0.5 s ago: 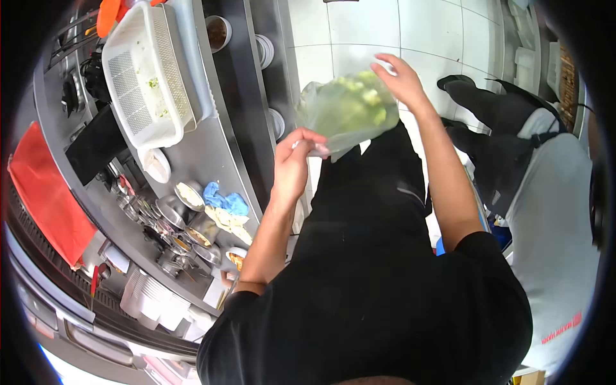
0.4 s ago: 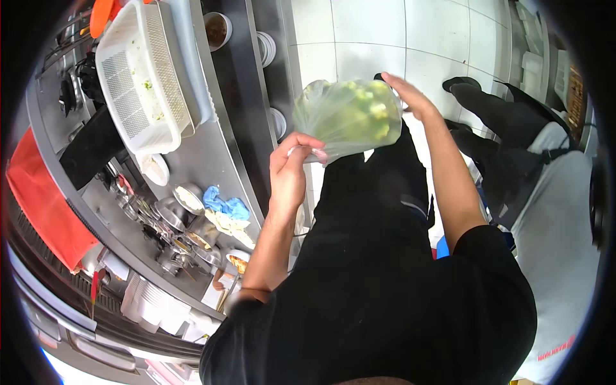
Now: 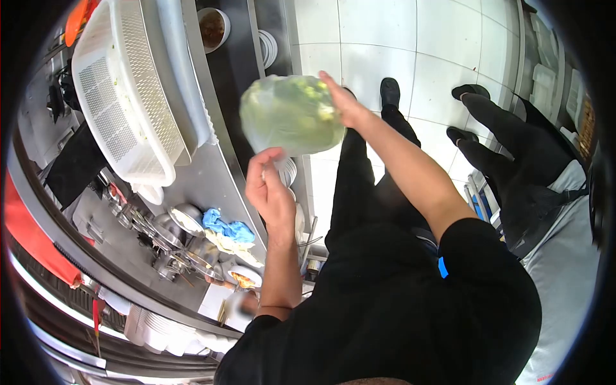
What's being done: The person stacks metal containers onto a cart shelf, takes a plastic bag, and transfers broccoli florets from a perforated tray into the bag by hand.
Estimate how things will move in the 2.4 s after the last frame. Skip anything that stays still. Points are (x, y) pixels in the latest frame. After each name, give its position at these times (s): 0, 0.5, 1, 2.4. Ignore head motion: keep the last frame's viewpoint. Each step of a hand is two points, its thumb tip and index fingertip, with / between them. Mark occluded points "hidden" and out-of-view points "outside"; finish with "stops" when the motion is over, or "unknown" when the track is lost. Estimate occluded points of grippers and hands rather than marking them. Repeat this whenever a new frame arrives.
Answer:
clear plastic bag of broccoli: (292, 115) (244, 93) (245, 86) hidden
left hand: (267, 163)/(276, 151) (260, 117)/(256, 106) (234, 123)/(235, 120) (199, 226)/(206, 222)
right hand: (321, 72)/(305, 89) (265, 72)/(257, 86) (238, 75)/(236, 91) (117, 106)/(144, 60)

